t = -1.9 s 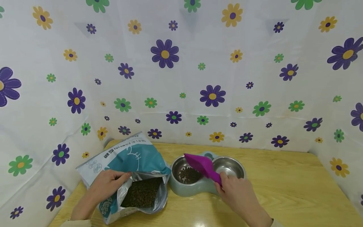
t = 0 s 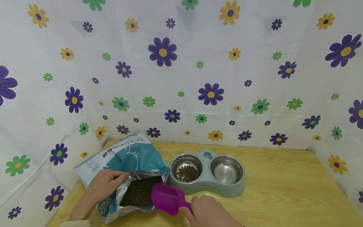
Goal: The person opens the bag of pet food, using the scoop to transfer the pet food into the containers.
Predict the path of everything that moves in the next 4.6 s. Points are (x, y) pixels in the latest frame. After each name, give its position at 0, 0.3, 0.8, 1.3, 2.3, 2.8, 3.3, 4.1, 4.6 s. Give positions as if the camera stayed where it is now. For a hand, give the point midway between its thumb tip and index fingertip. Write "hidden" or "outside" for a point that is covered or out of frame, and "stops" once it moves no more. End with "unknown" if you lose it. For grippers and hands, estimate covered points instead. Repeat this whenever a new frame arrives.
purple plastic scoop: (170, 199) (166, 197) (161, 197) (159, 198) (167, 191) (183, 175) (199, 164) (201, 162) (199, 160)
right hand: (182, 208) (174, 204) (173, 201) (175, 203) (183, 199) (199, 189) (212, 175) (207, 172) (206, 171)

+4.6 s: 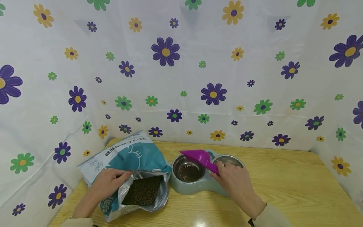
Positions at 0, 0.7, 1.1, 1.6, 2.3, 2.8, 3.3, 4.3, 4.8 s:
purple plastic scoop: (201, 160) (177, 187) (169, 194) (167, 193) (164, 197) (167, 198) (169, 190) (185, 170) (201, 163)
left hand: (124, 174) (124, 166) (129, 164) (134, 167) stops
right hand: (208, 171) (198, 193) (181, 205) (173, 201) (181, 199) (186, 202) (189, 198) (201, 185) (211, 175)

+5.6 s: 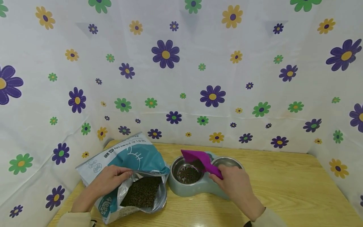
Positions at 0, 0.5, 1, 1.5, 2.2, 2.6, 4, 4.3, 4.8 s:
purple plastic scoop: (201, 162) (201, 161) (198, 167) (181, 192) (171, 198) (163, 196) (164, 196) (167, 192) (171, 184)
right hand: (207, 174) (208, 173) (210, 180) (201, 197) (180, 205) (173, 197) (184, 202) (188, 199) (193, 195)

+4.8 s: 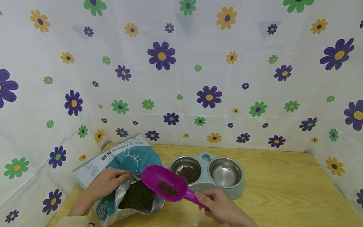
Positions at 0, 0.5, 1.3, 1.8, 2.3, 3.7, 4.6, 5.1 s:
purple plastic scoop: (168, 185) (181, 174) (199, 163) (199, 162) (199, 163) (177, 194) (167, 203) (161, 198)
right hand: (191, 196) (198, 187) (207, 173) (204, 173) (204, 174) (201, 199) (181, 204) (170, 197)

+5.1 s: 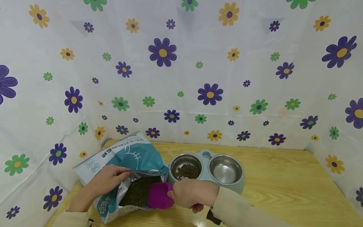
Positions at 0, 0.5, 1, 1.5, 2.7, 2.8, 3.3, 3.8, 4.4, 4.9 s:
purple plastic scoop: (162, 195) (162, 197) (163, 199) (160, 196) (179, 174) (182, 171) (195, 162) (197, 162) (195, 161) (196, 157)
right hand: (170, 195) (177, 196) (180, 201) (179, 202) (193, 188) (195, 187) (203, 177) (204, 174) stops

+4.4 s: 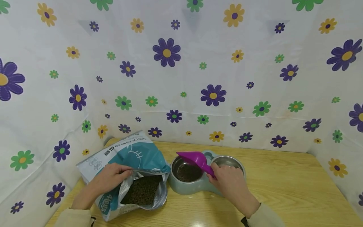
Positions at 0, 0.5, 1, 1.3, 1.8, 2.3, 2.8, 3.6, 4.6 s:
purple plastic scoop: (197, 161) (198, 158) (183, 183) (175, 196) (168, 195) (161, 195) (161, 195) (159, 194) (172, 178)
right hand: (204, 171) (207, 172) (203, 192) (191, 201) (176, 204) (172, 197) (178, 198) (181, 199) (192, 189)

